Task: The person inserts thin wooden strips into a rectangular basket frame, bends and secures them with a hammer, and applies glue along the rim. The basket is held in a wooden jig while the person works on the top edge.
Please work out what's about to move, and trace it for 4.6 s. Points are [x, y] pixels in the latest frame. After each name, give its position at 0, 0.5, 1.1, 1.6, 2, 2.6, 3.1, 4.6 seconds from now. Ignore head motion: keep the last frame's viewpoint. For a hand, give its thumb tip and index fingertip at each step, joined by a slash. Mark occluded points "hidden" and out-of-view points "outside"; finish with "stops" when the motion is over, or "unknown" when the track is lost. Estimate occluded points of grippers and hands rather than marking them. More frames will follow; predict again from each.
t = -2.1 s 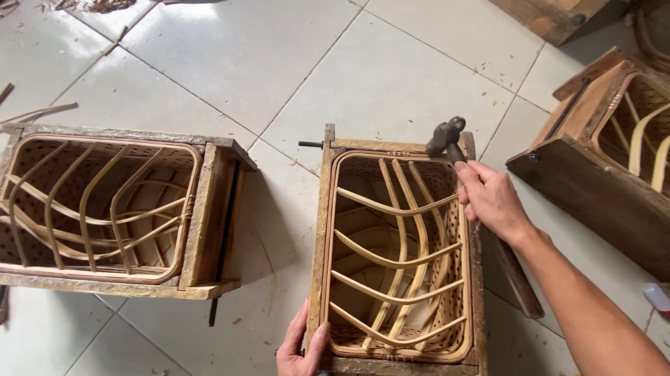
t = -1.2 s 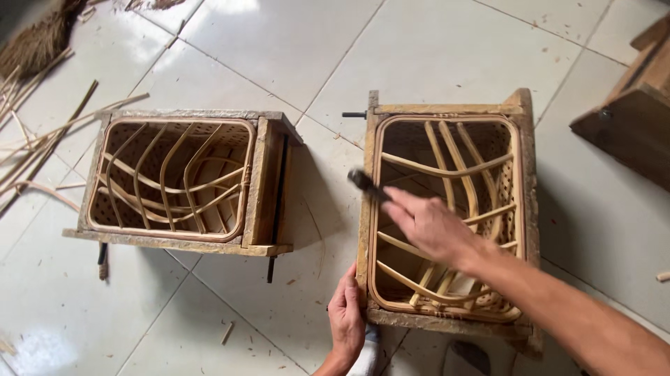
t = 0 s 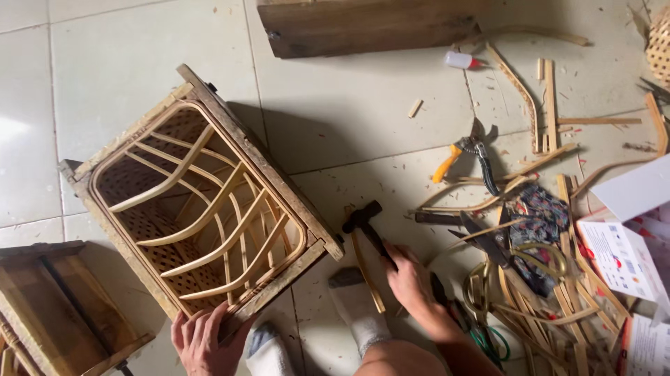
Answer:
red-handled pliers: [444, 299] [445, 314] [372, 251] [282, 172] [123, 171] [123, 177] [127, 177] [338, 285]
left hand: [251, 321]/[223, 302] [250, 320]/[225, 304] [262, 335]/[233, 318] [110, 245]/[111, 236] [132, 193]/[123, 185] [132, 192]/[127, 191] [132, 193]/[131, 190] [231, 355]/[225, 328]
right hand: [389, 261]/[389, 244] [443, 332]/[460, 307] [411, 267]/[417, 249] [296, 194]/[304, 187] [148, 175]/[171, 174] [164, 178]/[181, 171] [172, 172]/[188, 171] [369, 298]/[376, 285]

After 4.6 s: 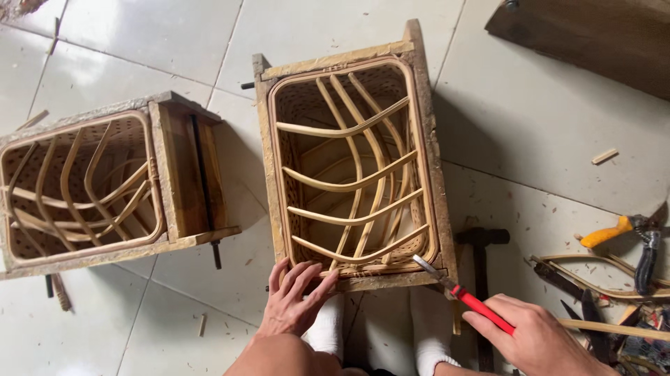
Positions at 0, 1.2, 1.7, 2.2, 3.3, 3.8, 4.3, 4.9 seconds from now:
red-handled pliers: [468, 300] [519, 179] stops
small glue bottle with red cap: hidden [664, 120] outside [641, 141] [327, 55] [319, 57] [313, 53] [336, 48]
right hand: [473, 319]/[481, 310] [621, 150]/[622, 151] outside [623, 145]/[621, 137] [338, 73]/[333, 45] [331, 71]/[323, 43] [329, 64]/[319, 38] [342, 66]/[336, 42]

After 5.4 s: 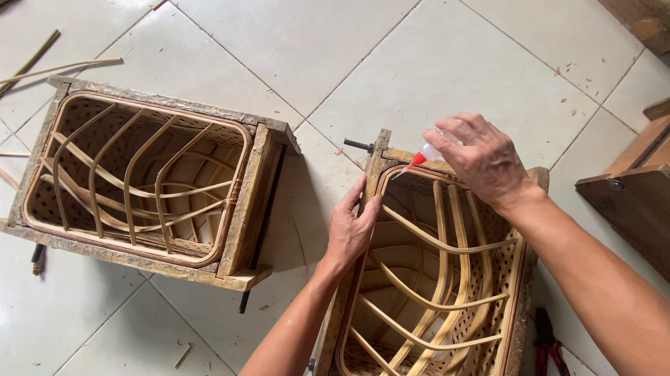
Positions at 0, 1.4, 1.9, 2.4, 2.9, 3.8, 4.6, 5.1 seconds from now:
small glue bottle with red cap: [433, 150] [488, 208] [472, 193] [503, 205] [524, 210] [541, 219] [525, 299] [528, 291]
left hand: [378, 197]/[366, 172] [383, 201]/[362, 172] [385, 203]/[361, 174] [388, 204]/[366, 175] stops
right hand: [443, 145]/[429, 133] [484, 223]/[494, 196] [474, 206]/[480, 182] [499, 216]/[510, 195] [520, 225]/[532, 201] [544, 229]/[555, 209] [525, 295]/[519, 306] [527, 286]/[521, 303]

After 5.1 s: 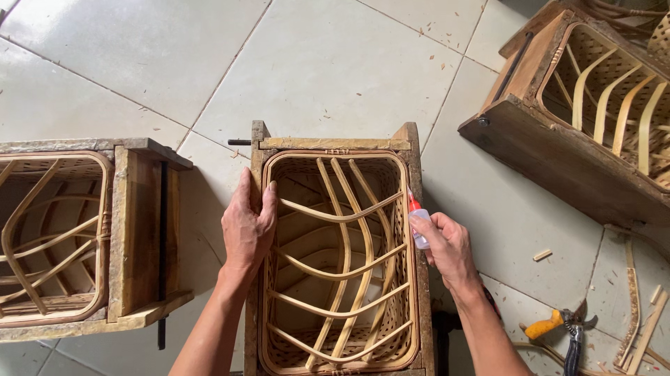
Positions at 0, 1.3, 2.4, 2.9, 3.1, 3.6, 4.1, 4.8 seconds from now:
small glue bottle with red cap: [420, 225] [424, 265] [426, 346] [415, 359] outside outside outside outside
left hand: [272, 187]/[245, 166] [275, 189]/[248, 168] [270, 189]/[243, 170] [267, 192]/[239, 171] [266, 194]/[238, 174] [240, 362]/[222, 318] [252, 371]/[226, 326] [254, 370]/[230, 324]
right hand: [416, 221]/[419, 237] [422, 263]/[421, 274] [422, 339]/[420, 348] [412, 354]/[415, 373] outside outside outside/[420, 372] outside/[396, 369]

